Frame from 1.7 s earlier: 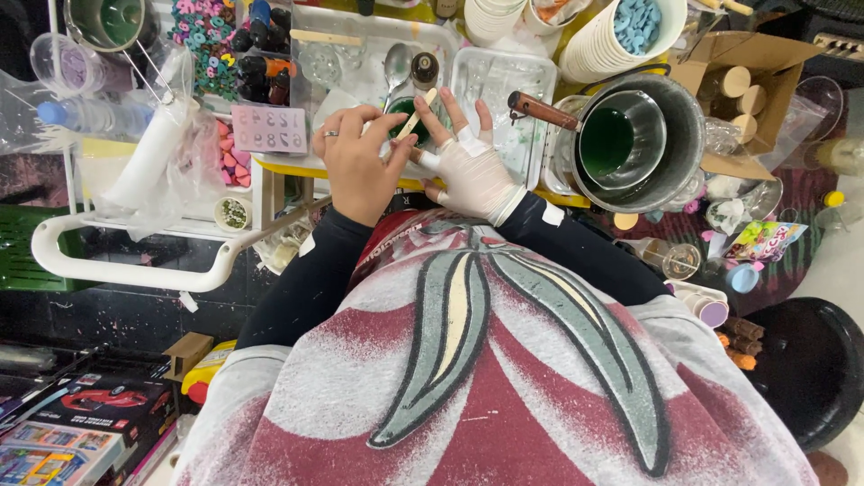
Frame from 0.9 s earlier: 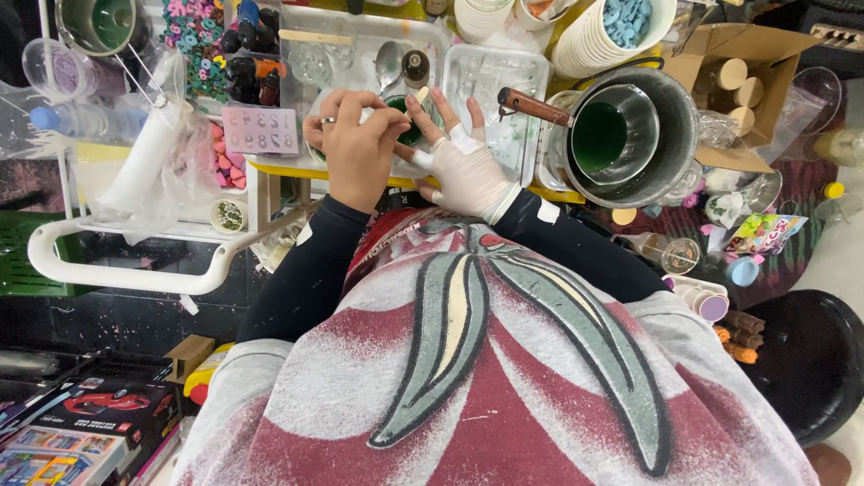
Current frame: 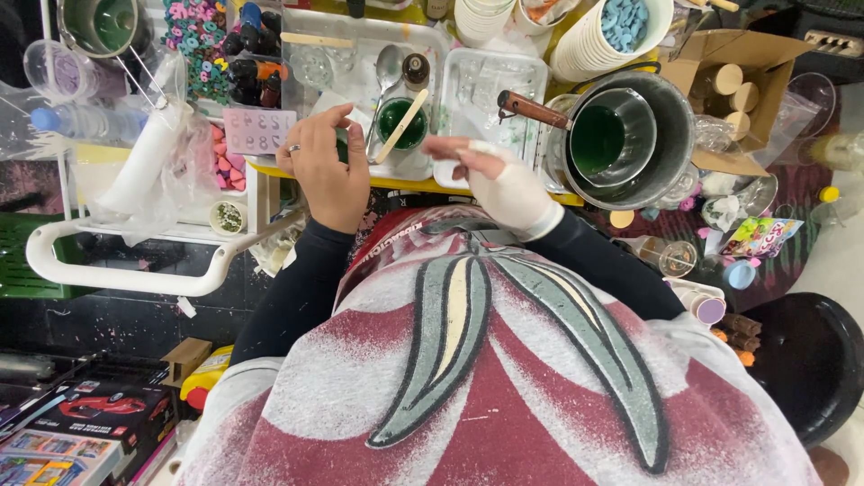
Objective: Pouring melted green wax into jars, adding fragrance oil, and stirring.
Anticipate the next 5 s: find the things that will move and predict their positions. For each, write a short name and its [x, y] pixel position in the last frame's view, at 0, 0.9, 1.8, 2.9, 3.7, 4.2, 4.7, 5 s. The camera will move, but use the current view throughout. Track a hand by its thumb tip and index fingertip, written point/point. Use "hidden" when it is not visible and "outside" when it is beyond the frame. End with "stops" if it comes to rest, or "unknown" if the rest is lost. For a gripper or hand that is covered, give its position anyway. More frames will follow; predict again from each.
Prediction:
candle wick with metal tab: hidden [535, 169] [617, 152] [523, 195] [514, 179] [516, 177] [518, 178] [520, 170]
left hand: [357, 127]/[351, 109] [538, 157]/[542, 136] [655, 161]/[673, 145] [582, 164]/[646, 121] [517, 170]/[552, 127] [515, 174]/[544, 137] stops
right hand: [464, 160]/[431, 145] [634, 168]/[666, 152] [655, 172]/[671, 147] [629, 162]/[655, 144] [617, 133]/[640, 120] [617, 155]/[719, 63] [642, 157]/[727, 39] [683, 100]/[740, 45]

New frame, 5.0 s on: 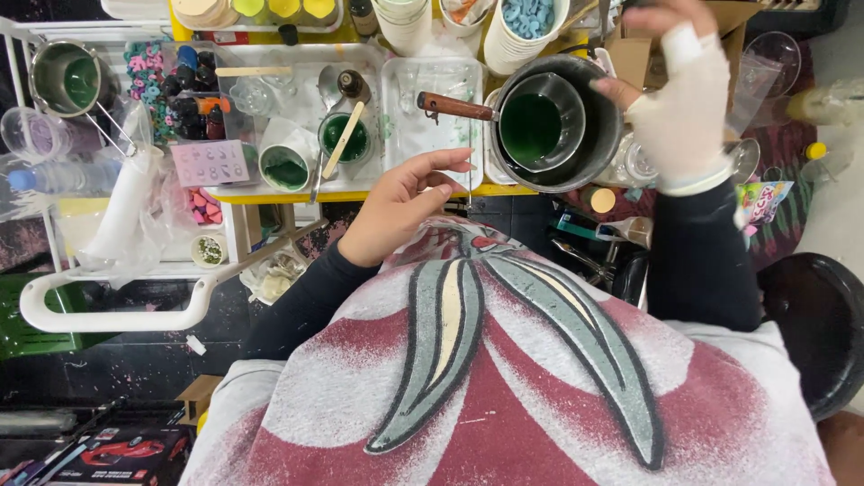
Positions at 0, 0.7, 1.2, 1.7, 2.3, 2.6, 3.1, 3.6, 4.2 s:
paper cup with green wax residue: [285, 163] [285, 163] [285, 163] [285, 163] [285, 163] [285, 163] [285, 163] [259, 158] hidden
candle wick with metal tab: [470, 178] hidden hidden [448, 154] stops
left hand: [449, 191]/[469, 152] [531, 130]/[546, 104] [455, 155]/[450, 129] [250, 123]/[200, 81] [277, 94]/[281, 101] [284, 102]/[284, 113] [275, 105]/[275, 115] [281, 117]/[284, 125] [285, 107]/[284, 115]
right hand: [597, 94]/[635, 37] [572, 134]/[600, 102] [577, 115]/[621, 69] [502, 142]/[539, 68] [431, 217]/[418, 199] [426, 209]/[417, 192] [339, 225]/[323, 208] [271, 203]/[242, 185] [271, 196]/[256, 177]

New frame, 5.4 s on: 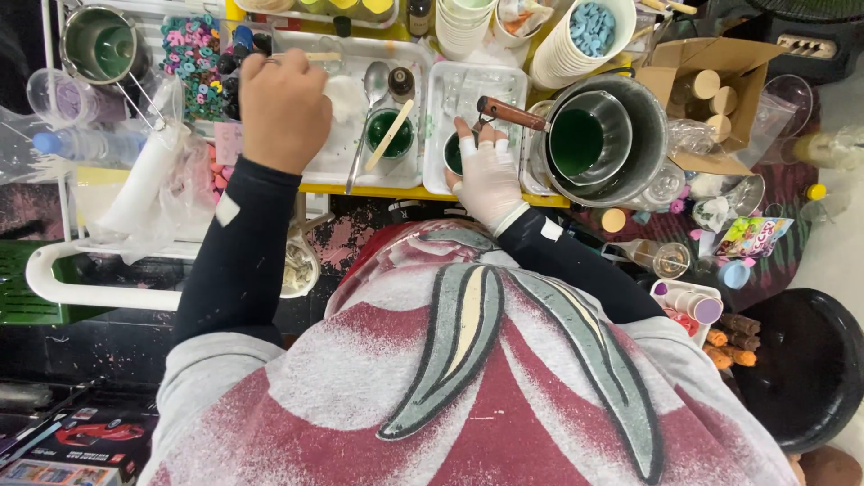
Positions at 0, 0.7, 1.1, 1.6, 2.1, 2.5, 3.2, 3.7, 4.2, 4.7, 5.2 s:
glass jar of green wax: [390, 135] [390, 135] [390, 135] [390, 135] [390, 135] [390, 135] [390, 135] [390, 135] [370, 138] [364, 130] [298, 35]
wooden wick-holder stick: [389, 135] [389, 135] [389, 135] [389, 135] [389, 135] [389, 135] [389, 135] [389, 135] [374, 132] [371, 124] [303, 22]
crumpled white tissue: [342, 97] [473, 173] [469, 180] [484, 205] [469, 216] [510, 206] [404, 169] [323, 141] stops
left hand: [320, 96]/[318, 100] [434, 191]/[443, 157] [454, 212]/[470, 184] [457, 219]/[462, 192] [456, 219]/[445, 212] [480, 234]/[499, 203] [316, 156]/[307, 142] [406, 171]/[356, 105] [390, 160]/[344, 97] [384, 155]/[339, 82] [318, 80]/outside
right hand: [449, 174]/[461, 120] [460, 181]/[455, 162] [471, 199]/[459, 188] [485, 209]/[498, 202] [485, 229]/[483, 207] [494, 220]/[501, 212] [489, 210]/[461, 195] [499, 208]/[475, 205] [505, 210]/[481, 209] [504, 206]/[480, 206] [495, 196]/[473, 193]

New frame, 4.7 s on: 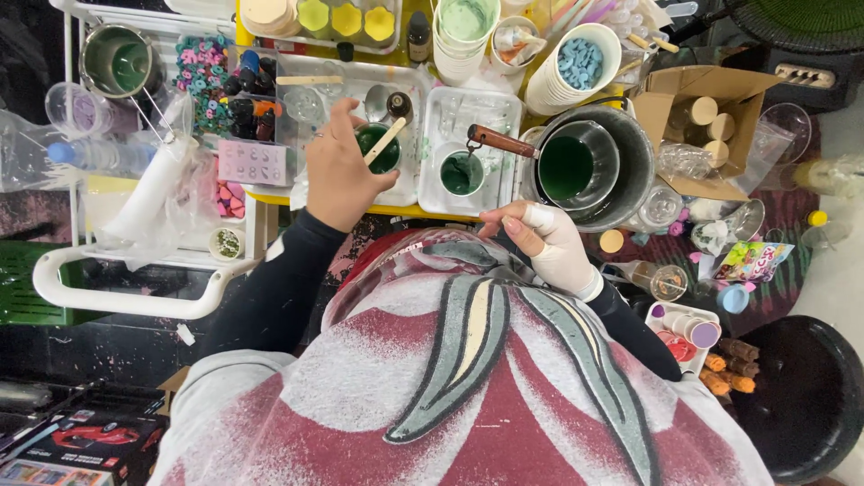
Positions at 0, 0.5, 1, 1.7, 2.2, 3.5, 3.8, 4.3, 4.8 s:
glass jar of green wax: [377, 147] [318, 60] outside outside outside outside stops
wooden wick-holder stick: [383, 142] [323, 49] outside outside outside outside stops
paper cup with green wax residue: [462, 173] [462, 173] [462, 173] [462, 173] [462, 173] [483, 162] [486, 164] [492, 163] [483, 153]
left hand: [394, 171]/[354, 102] [334, 100]/outside outside outside outside [471, 196]/[487, 133] [485, 190]/[485, 128] [497, 190]/[486, 128] [506, 194]/[497, 182]
right hand: [509, 223]/[486, 222] [501, 213]/[479, 209] [501, 198]/[481, 193] [495, 184]/[477, 177] [494, 186]/[478, 178] [509, 220]/[517, 218] [506, 226]/[515, 222] [508, 229]/[522, 240] [710, 240]/[704, 247]

